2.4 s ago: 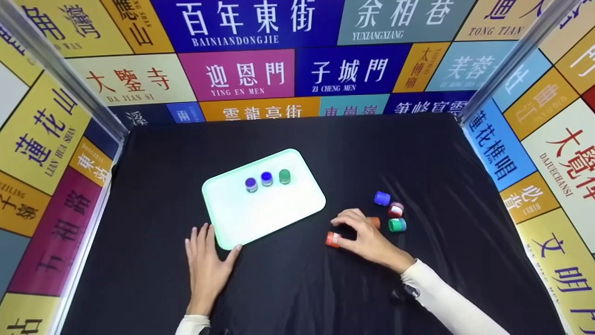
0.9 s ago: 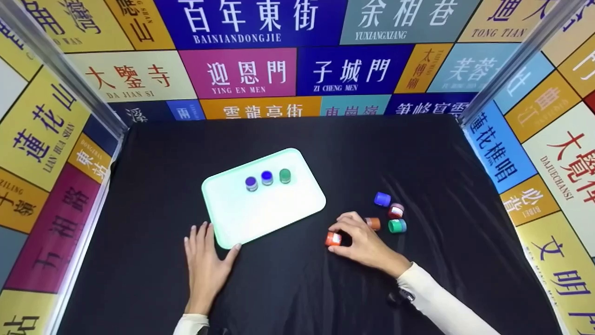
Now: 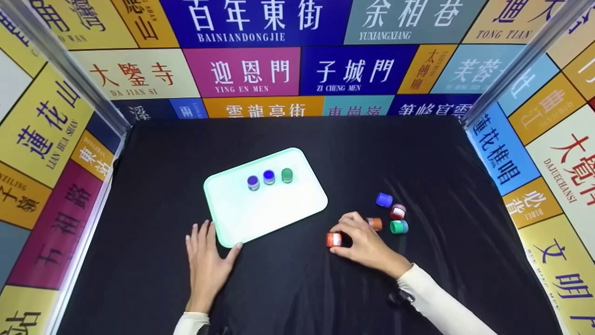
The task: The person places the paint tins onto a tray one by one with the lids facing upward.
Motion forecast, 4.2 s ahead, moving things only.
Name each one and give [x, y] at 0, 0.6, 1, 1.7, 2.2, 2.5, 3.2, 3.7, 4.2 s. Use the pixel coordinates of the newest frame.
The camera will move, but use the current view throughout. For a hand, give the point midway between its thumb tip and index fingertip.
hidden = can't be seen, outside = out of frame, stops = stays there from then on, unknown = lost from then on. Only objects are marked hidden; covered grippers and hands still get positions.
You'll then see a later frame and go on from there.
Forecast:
orange paint tin: [334, 240] [335, 235] [335, 232] [328, 222] [316, 216] [303, 213] [282, 208] [266, 203] [259, 200]
right hand: [336, 238] [337, 234] [337, 231] [331, 220] [319, 215] [307, 213] [286, 207] [271, 201] [264, 198]

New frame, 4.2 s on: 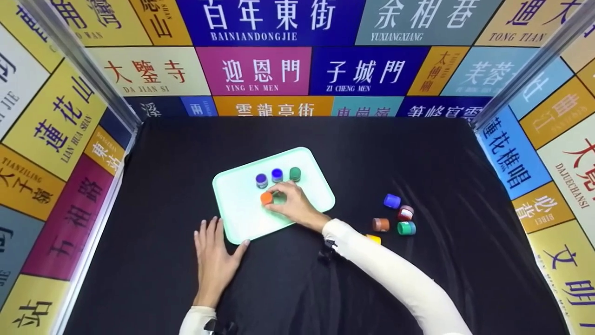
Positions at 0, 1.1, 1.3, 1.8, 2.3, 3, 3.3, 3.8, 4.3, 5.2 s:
right hand: [272, 196] [274, 196] [282, 195] [306, 195] [329, 197] [357, 207] [365, 214] [373, 226] [377, 234] [374, 238]

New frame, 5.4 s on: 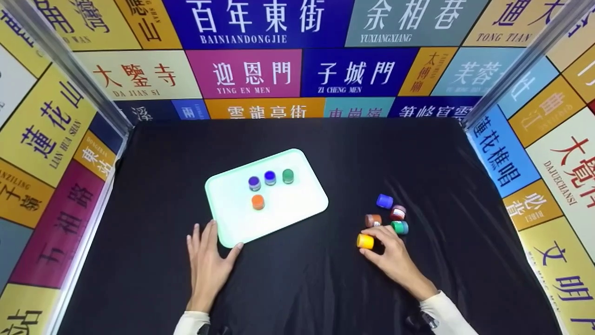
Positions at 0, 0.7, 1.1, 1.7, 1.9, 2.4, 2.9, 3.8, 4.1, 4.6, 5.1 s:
yellow paint tin: [365, 241] [356, 232] [347, 228] [336, 224] [333, 221] [323, 211] [310, 205] [288, 202] [282, 200] [274, 198] [276, 198]
right hand: [367, 238] [359, 230] [350, 226] [339, 221] [337, 218] [327, 209] [313, 203] [292, 200] [287, 199] [279, 196] [280, 194]

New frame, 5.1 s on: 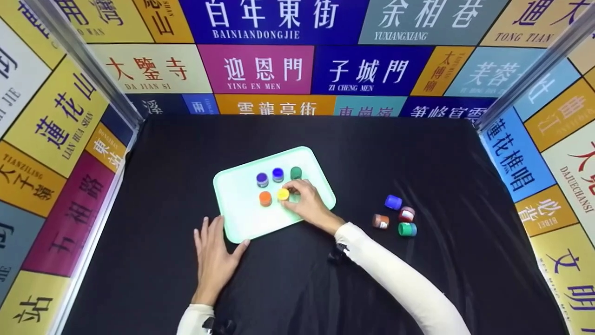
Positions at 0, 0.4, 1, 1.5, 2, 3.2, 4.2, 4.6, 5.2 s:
brown paint tin: [380, 221] [380, 221] [380, 221] hidden hidden [381, 222] [376, 219] [366, 215] [348, 207]
right hand: [288, 192] [301, 190] [325, 194] [347, 201] [364, 209] [381, 217] [377, 215] [367, 210] [349, 204]

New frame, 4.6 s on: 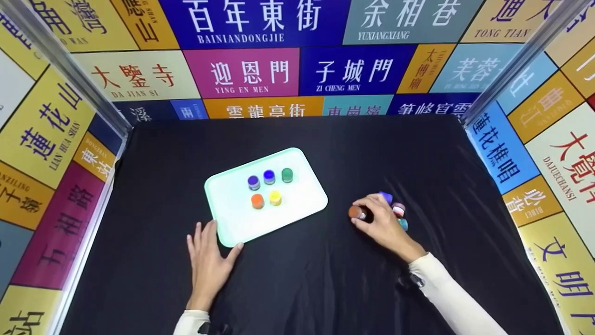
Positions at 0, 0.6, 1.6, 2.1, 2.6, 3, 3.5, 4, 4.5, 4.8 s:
brown paint tin: [357, 213] [340, 206] [320, 195] [308, 192] [296, 189] stops
right hand: [358, 208] [341, 202] [323, 192] [312, 189] [301, 185] [298, 186] [309, 183] [334, 181] [361, 181] [376, 184]

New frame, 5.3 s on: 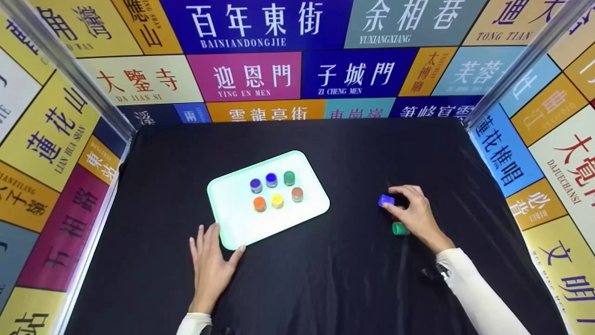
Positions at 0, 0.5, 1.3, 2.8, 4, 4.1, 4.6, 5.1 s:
blue paint tin: [386, 201] [386, 202] [385, 200] [352, 199] [308, 208] [304, 209] [289, 215] [276, 218]
right hand: [392, 194] [392, 198] [390, 196] [358, 194] [313, 202] [309, 203] [293, 211] [280, 213]

